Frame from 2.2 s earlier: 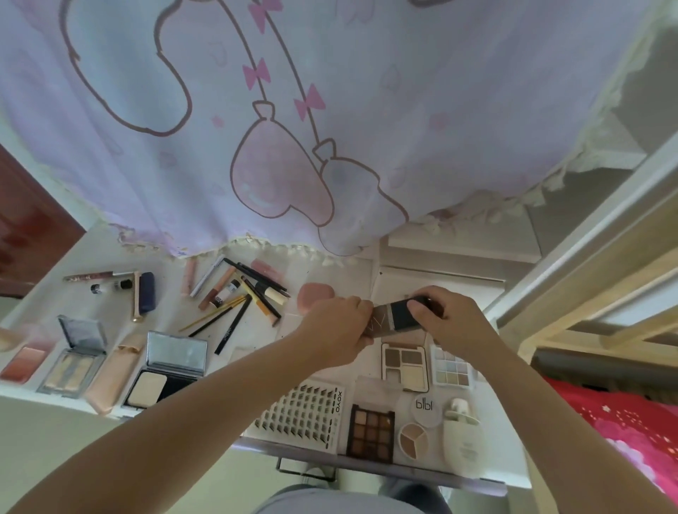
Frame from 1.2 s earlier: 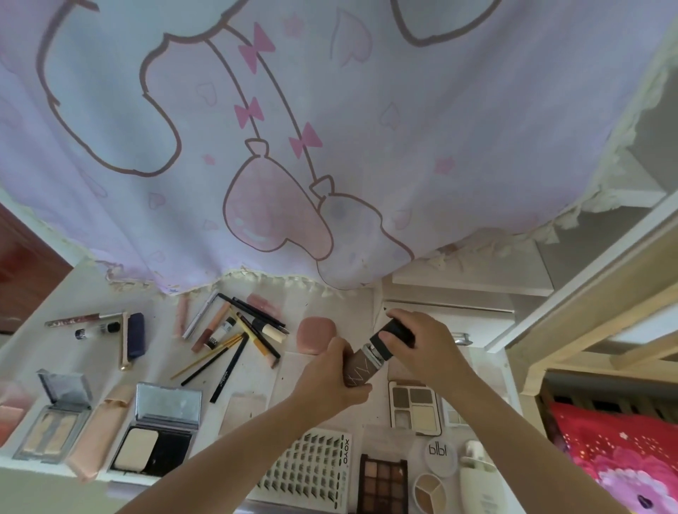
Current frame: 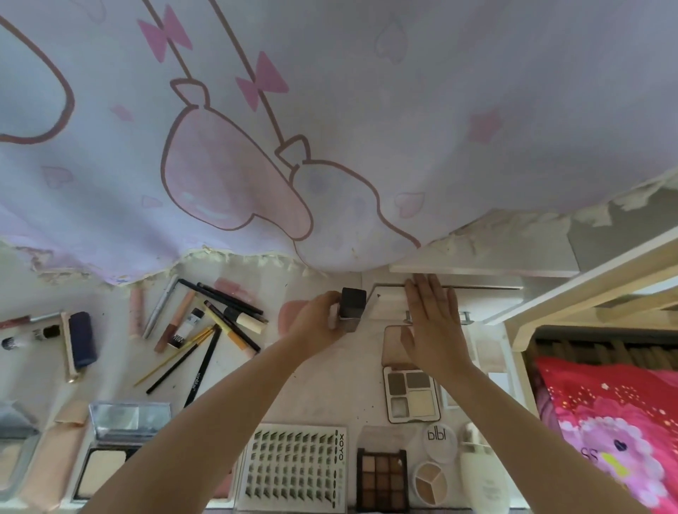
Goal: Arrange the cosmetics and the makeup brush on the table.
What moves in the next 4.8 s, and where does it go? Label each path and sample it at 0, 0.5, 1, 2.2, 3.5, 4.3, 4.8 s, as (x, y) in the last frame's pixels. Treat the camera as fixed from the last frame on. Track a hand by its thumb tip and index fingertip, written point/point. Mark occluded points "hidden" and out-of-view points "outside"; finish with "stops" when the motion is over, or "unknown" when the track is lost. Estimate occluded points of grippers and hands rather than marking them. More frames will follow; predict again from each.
pink powder compact: (292, 317) (310, 319) (308, 342) (374, 408) (304, 313) stops
left hand: (347, 321)/(343, 289) (306, 341)/(308, 295) (317, 369)/(310, 310) (362, 454)/(362, 347) (288, 309)/(287, 295) (262, 345)/(261, 322) (171, 422)/(181, 396)
right hand: (411, 345)/(412, 293) (403, 325)/(409, 276) (370, 392)/(353, 350) (384, 392)/(389, 384) (385, 324)/(398, 272) (386, 323)/(398, 270) (297, 390)/(289, 381)

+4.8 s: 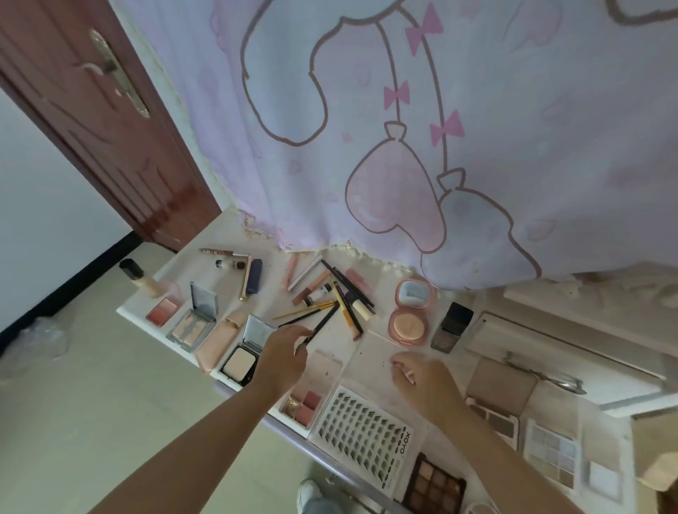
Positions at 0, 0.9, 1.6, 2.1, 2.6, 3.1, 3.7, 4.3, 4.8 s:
small beige concealer tube with black cap: (359, 307) (354, 278) (289, 288) (248, 274) (213, 254) (198, 267) (162, 243) (141, 196) (188, 215)
left hand: (298, 344)/(308, 332) (264, 273)/(282, 270) (287, 290)/(295, 284) (255, 287)/(240, 286) (226, 265)/(221, 272) (213, 281)/(218, 285) (183, 260)/(185, 265) (170, 218)/(159, 218) (201, 232)/(210, 230)
right hand: (390, 364)/(384, 357) (340, 295)/(353, 275) (308, 272)/(299, 286) (281, 265)/(266, 266) (232, 249)/(227, 262) (219, 262)/(212, 269) (187, 244)/(182, 245) (169, 218)/(162, 197) (225, 237)/(237, 232)

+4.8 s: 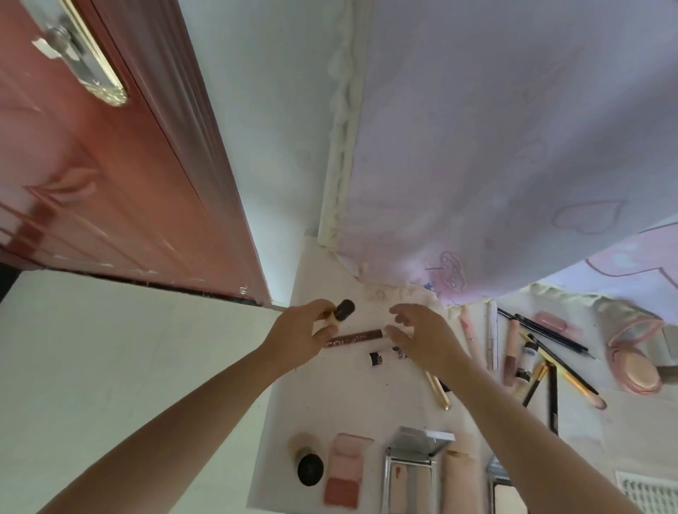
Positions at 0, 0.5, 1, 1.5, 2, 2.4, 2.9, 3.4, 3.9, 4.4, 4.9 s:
small beige concealer tube with black cap: (337, 315) (354, 310) (361, 310) stops
brown lip gloss with silver cap: (358, 337) (373, 336) (403, 354) (456, 358) (478, 340) (516, 361) (501, 342) (467, 339) (486, 355) (581, 389) (604, 369)
left hand: (335, 323)/(336, 309) (355, 314)/(355, 301) (338, 342)/(337, 334) (385, 362)/(388, 339) (464, 341)/(442, 323) (480, 362)/(474, 373) (475, 337)/(456, 329) (447, 340)/(429, 341) (472, 357)/(455, 358) (561, 396)/(561, 421) (624, 374)/(602, 383)
right hand: (386, 322)/(386, 302) (407, 328)/(393, 316) (428, 351)/(420, 345) (469, 353)/(461, 349) (526, 303)/(543, 362) (573, 349)/(584, 372) (554, 320)/(559, 362) (514, 327)/(517, 342) (527, 341)/(526, 345) (635, 397)/(642, 384) (646, 426)/(625, 408)

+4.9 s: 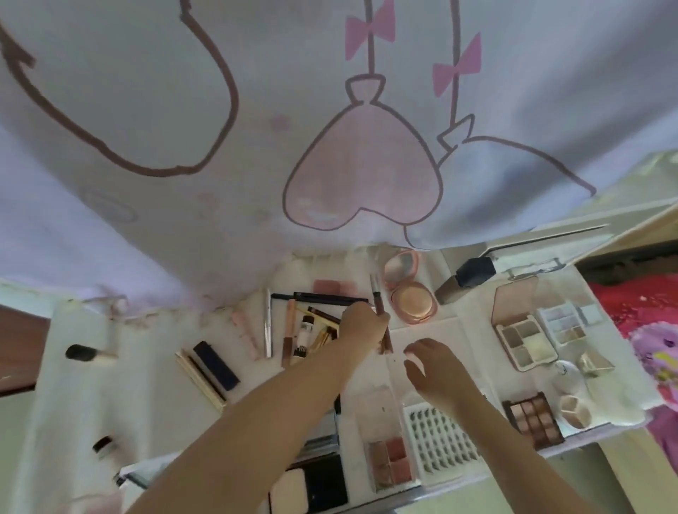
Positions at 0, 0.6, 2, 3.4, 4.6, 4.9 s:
small pale pink bottle with black ends: (114, 457) (114, 457) (121, 443) hidden hidden hidden
left hand: (386, 313)/(377, 328) (373, 313)/(367, 316) (136, 405)/(110, 391) outside unknown
right hand: (404, 356)/(398, 343) (403, 353)/(394, 331) (201, 372)/(201, 367) outside unknown

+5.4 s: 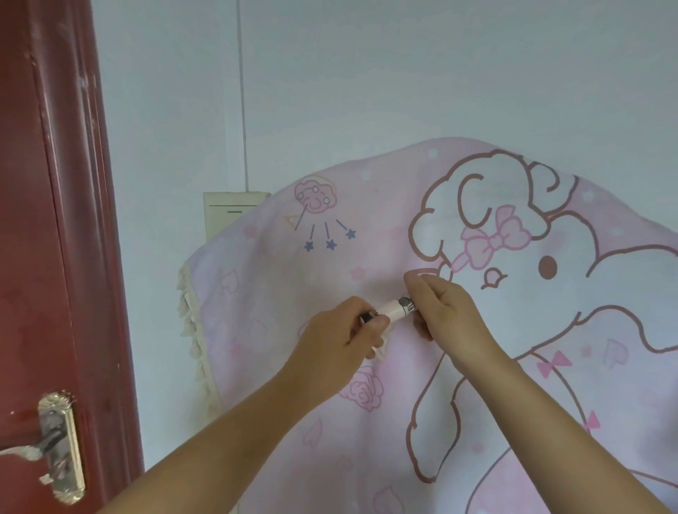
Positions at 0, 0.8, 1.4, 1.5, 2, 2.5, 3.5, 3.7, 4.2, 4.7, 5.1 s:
small pale pink bottle with black ends: (389, 312) (369, 307) (374, 311) (373, 308) (369, 307) (368, 310) (348, 464) outside outside outside outside
left hand: (383, 313)/(383, 322) (351, 307)/(354, 306) (359, 309)/(361, 303) (357, 307)/(359, 302) (351, 305)/(355, 296) (351, 308)/(354, 299) (339, 476)/(344, 472) outside outside outside outside
right hand: (404, 270)/(416, 310) (393, 302)/(382, 286) (393, 292)/(390, 317) (396, 305)/(388, 298) (391, 306)/(385, 284) (387, 299)/(380, 313) (369, 454)/(357, 447) outside outside outside outside

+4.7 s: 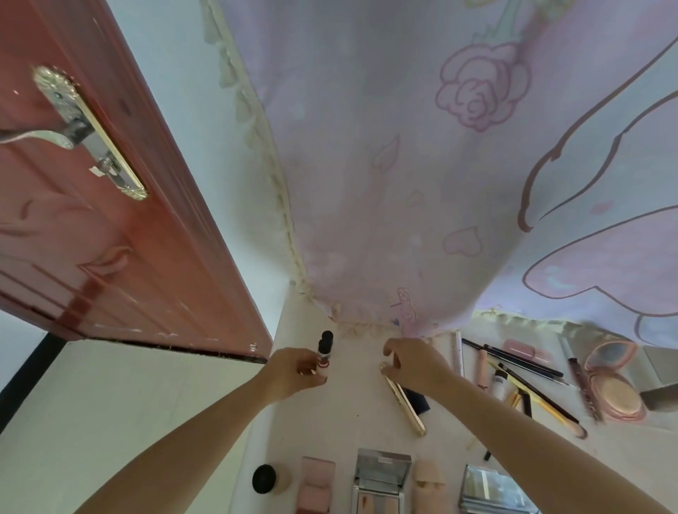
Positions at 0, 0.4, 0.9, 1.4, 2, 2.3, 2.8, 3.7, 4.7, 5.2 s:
gold mascara tube: (405, 404) (386, 376) (384, 396) (420, 333) (449, 272) (446, 245) (438, 244) (441, 237) (426, 294) (476, 379)
left hand: (321, 382)/(322, 368) (321, 373)/(318, 375) (311, 376)/(308, 363) (413, 350)/(384, 350) (438, 266)/(418, 254) (420, 238)/(403, 231) (408, 252)/(394, 240) (411, 253)/(394, 246) (414, 292)/(388, 310) (481, 382)/(469, 394)
right hand: (382, 366)/(384, 354) (393, 381)/(387, 362) (387, 407)/(390, 401) (438, 298)/(435, 313) (468, 245)/(479, 275) (463, 230)/(459, 250) (456, 235)/(461, 240) (463, 244)/(472, 216) (461, 294)/(461, 256) (564, 436)/(559, 425)

